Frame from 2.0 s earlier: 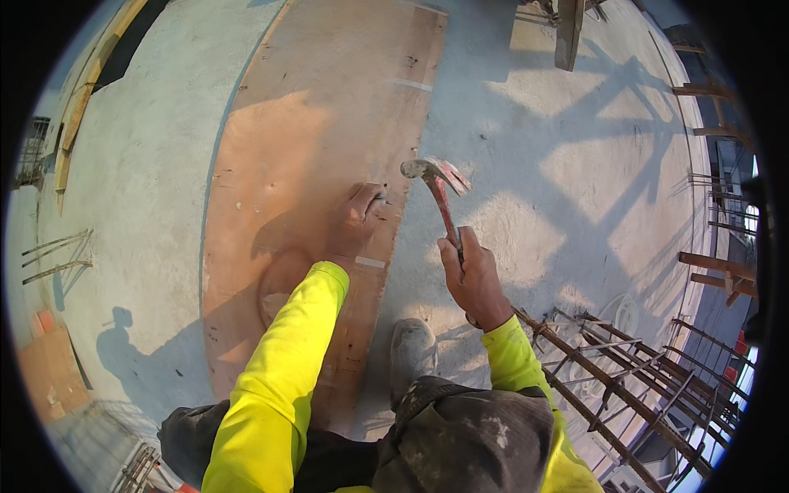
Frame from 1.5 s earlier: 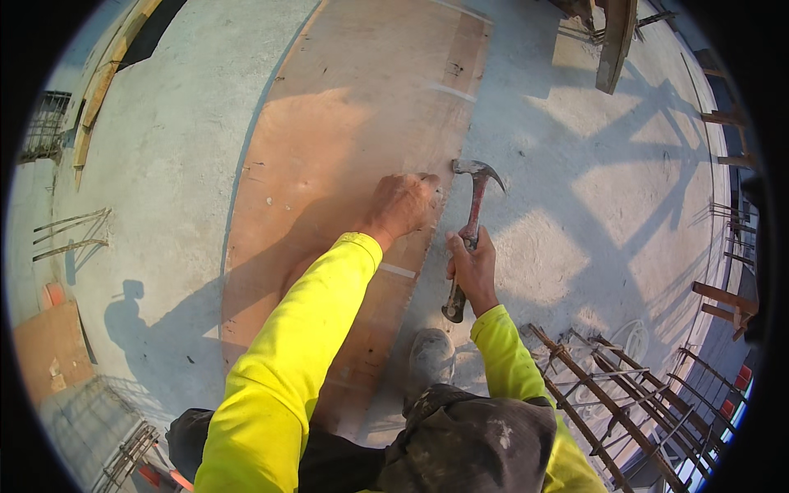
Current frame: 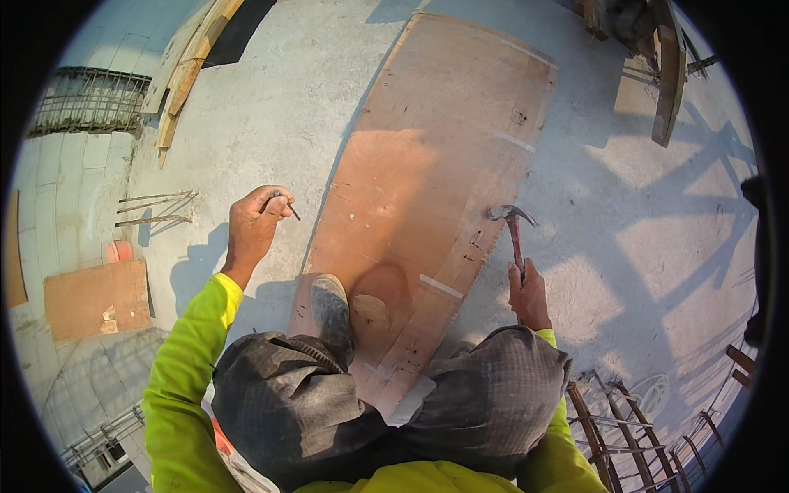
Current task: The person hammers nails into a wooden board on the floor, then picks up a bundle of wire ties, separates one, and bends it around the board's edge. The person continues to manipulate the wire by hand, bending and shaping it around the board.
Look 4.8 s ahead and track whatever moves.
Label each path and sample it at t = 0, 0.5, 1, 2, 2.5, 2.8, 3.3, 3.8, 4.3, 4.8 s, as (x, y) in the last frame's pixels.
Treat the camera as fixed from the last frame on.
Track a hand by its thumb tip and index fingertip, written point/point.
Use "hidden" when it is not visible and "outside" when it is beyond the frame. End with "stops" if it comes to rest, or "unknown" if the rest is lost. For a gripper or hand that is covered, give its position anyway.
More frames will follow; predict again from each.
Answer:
red-shafted claw hammer: (515, 245) (541, 282) (461, 220) (319, 210) (314, 210) (310, 207) (417, 182) (434, 205) (430, 210) (381, 190)
long steel nail: (287, 205) (340, 178) (311, 179) (300, 206) (302, 210) (302, 207) (300, 204) (329, 185) (341, 179) (341, 181)
left hand: (282, 197)/(288, 197) (332, 175)/(337, 171) (307, 178)/(304, 175) (296, 213)/(293, 213) (301, 215)/(295, 216) (300, 215)/(295, 215) (294, 210)/(292, 207) (327, 183)/(329, 182) (342, 179)/(342, 177) (341, 180)/(342, 178)
right hand: (511, 266)/(518, 274) (531, 297)/(538, 310) (467, 251)/(481, 252) (336, 233)/(335, 215) (329, 232)/(327, 210) (326, 227)/(324, 206) (420, 209)/(422, 189) (438, 235)/(442, 217) (429, 237)/(435, 217) (388, 226)/(389, 198)

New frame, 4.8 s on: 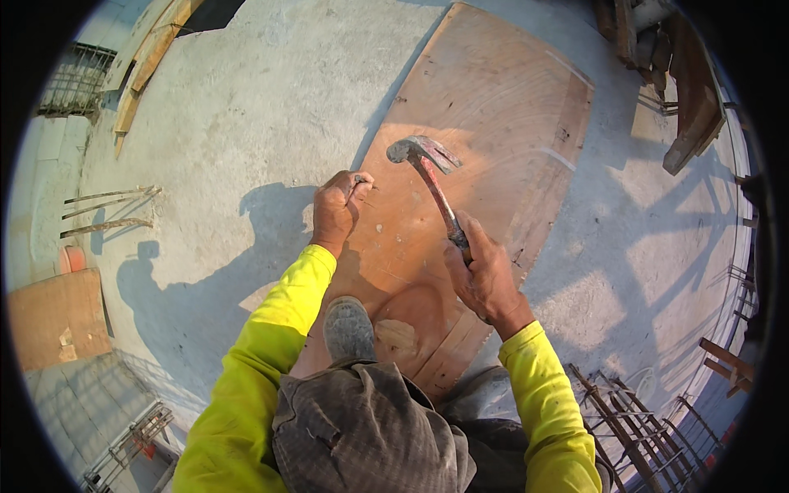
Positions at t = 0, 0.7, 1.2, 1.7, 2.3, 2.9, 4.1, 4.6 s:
red-shafted claw hammer: (443, 202) (415, 204) (427, 212) (423, 203) (445, 224) (455, 234) (454, 232) (411, 217)
long steel nail: (365, 182) (370, 179) (373, 180) (374, 181) (388, 181) (411, 162) (354, 196) (356, 193)
left hand: (366, 182)/(366, 179) (372, 186)/(372, 181) (376, 185)/(373, 183) (375, 185)/(376, 179) (387, 183)/(383, 185) (406, 168)/(409, 161) (358, 195)/(359, 194) (360, 195)/(362, 194)
right hand: (450, 247)/(451, 213) (424, 242)/(425, 198) (428, 244)/(434, 197) (438, 238)/(439, 202) (442, 252)/(451, 233) (453, 259)/(463, 255) (452, 257)/(466, 254) (424, 256)/(427, 227)

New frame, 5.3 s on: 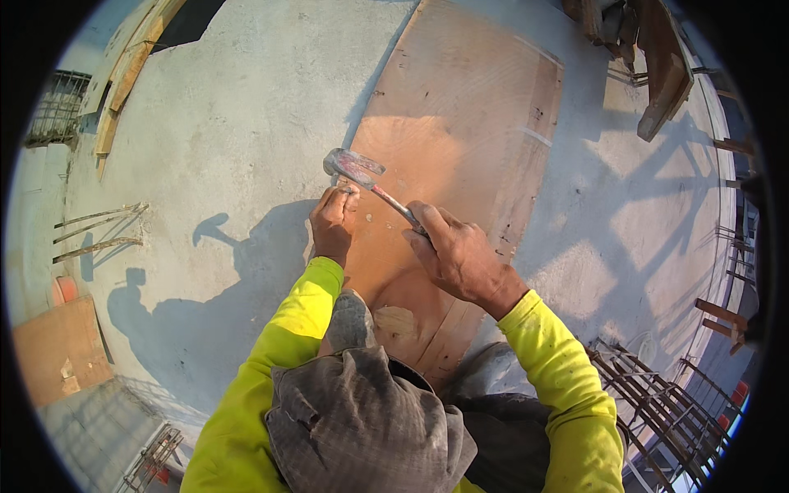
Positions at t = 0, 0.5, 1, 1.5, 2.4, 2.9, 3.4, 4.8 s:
red-shafted claw hammer: (394, 205) (398, 220) (440, 202) (452, 209) (537, 151) (535, 161) (535, 170) (576, 138)
long steel nail: (346, 190) (356, 202) (366, 214) (359, 198) (542, 78) (527, 102) (526, 99) (534, 103)
left hand: (352, 197)/(351, 194) (356, 198)/(353, 193) (367, 212)/(368, 206) (357, 200)/(361, 200) (551, 67)/(534, 66) (527, 96)/(527, 96) (527, 96)/(526, 95) (535, 107)/(532, 101)
right hand: (412, 242)/(414, 215) (414, 244)/(420, 226) (443, 232)/(455, 224) (452, 233)/(462, 231) (527, 168)/(530, 171) (529, 184)/(534, 184) (527, 189)/(534, 189) (564, 160)/(572, 154)

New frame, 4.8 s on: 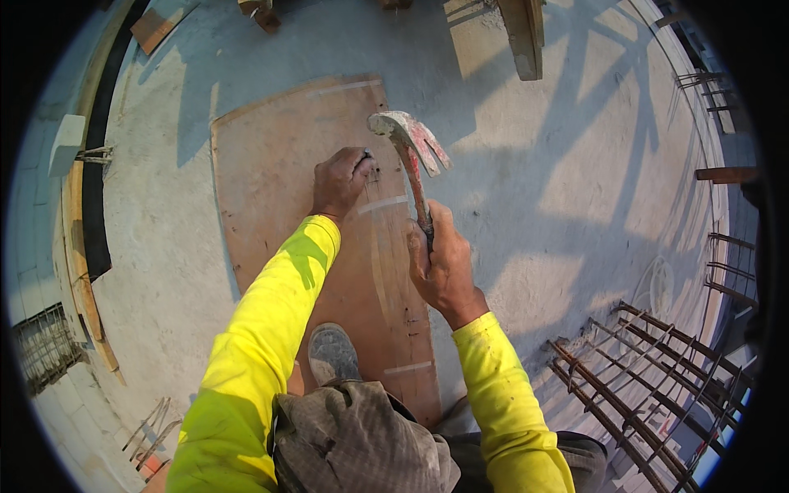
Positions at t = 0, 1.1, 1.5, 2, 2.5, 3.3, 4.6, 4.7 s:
red-shafted claw hammer: (417, 189) (408, 189) (423, 178) (430, 237) (418, 245) stops
long steel nail: (367, 158) (367, 164) (367, 163) (377, 162) (388, 170) (360, 163) (343, 192) (392, 182)
left hand: (370, 161)/(365, 155) (370, 165)/(367, 158) (368, 162)/(366, 155) (372, 167)/(375, 161) (378, 170)/(382, 167) (371, 170)/(375, 168) (361, 183)/(364, 180) (387, 176)/(384, 175)
right hand: (413, 233)/(422, 213) (421, 211)/(432, 200) (431, 213)/(444, 212) (426, 260)/(436, 261) (416, 269)/(429, 268) stops

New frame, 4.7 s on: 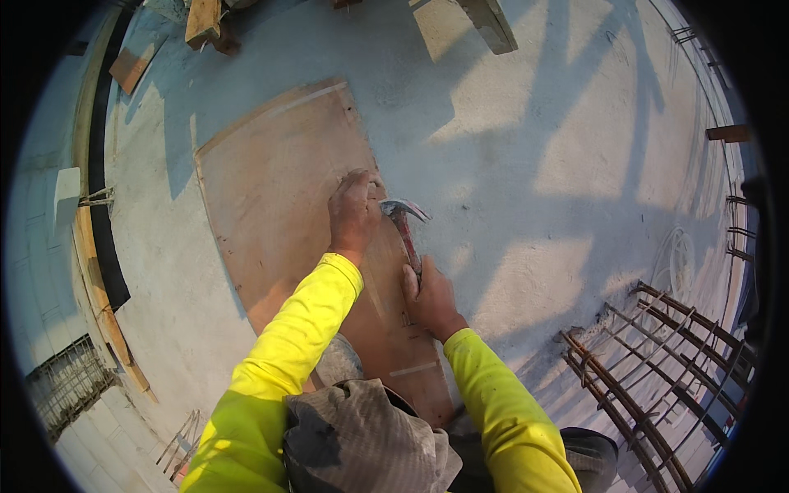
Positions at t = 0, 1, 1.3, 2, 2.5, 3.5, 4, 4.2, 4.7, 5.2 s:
red-shafted claw hammer: (409, 245) (414, 240) (414, 240) (388, 224) (386, 214) (440, 233) (414, 263) (414, 270) (416, 270) (422, 267)
long steel nail: (374, 185) (326, 184) (330, 184) (348, 187) (349, 188) (353, 192) (326, 202) (377, 204) (348, 191) (213, 246)
left hand: (366, 180)/(365, 179) (331, 184)/(341, 181) (337, 181)/(346, 178) (352, 188)/(350, 182) (356, 184)/(355, 179) (362, 200)/(361, 192) (338, 193)/(343, 190) (372, 199)/(373, 193) (355, 198)/(359, 197) (208, 237)/(216, 233)
right hand: (406, 268)/(420, 269) (410, 266)/(424, 267) (411, 267)/(424, 266) (394, 266)/(400, 237) (409, 250)/(410, 221) (431, 258)/(438, 258) (412, 286)/(419, 290) stops

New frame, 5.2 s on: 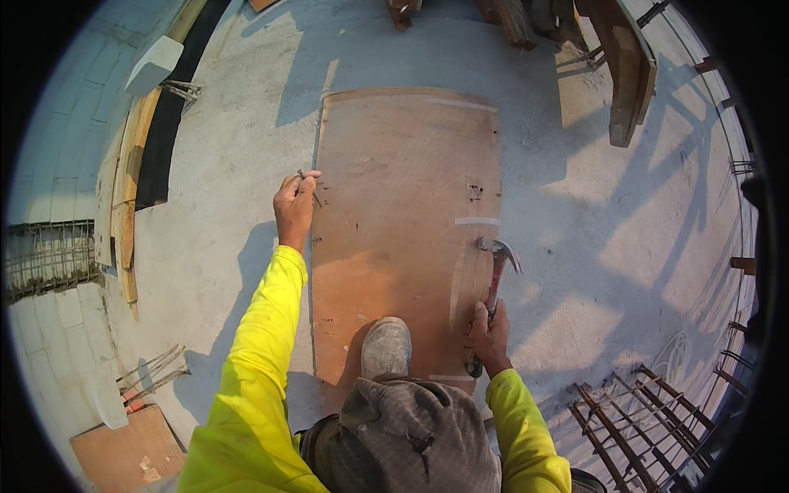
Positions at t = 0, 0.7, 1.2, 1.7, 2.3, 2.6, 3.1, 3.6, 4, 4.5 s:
red-shafted claw hammer: (494, 288) (446, 262) (352, 193) (361, 197) (366, 197) (359, 189) (436, 248) (439, 264) stops
long steel nail: (311, 189) (322, 181) (326, 174) (331, 180) (333, 180) (336, 181) (343, 199) (332, 197) (333, 180) (317, 202)
left hand: (311, 177)/(319, 178) (324, 177)/(325, 178) (332, 177)/(328, 176) (335, 183)/(332, 181) (337, 182)/(334, 180) (339, 184)/(335, 182) (344, 196)/(345, 191) (334, 193)/(339, 189) (333, 184)/(333, 181) (318, 201)/(317, 199)
right hand: (479, 304)/(481, 311) (438, 288)/(445, 281) (371, 229)/(371, 203) (373, 229)/(372, 203) (363, 217)/(372, 201) (368, 219)/(376, 202) (433, 270)/(441, 267) (437, 283)/(443, 282) stops

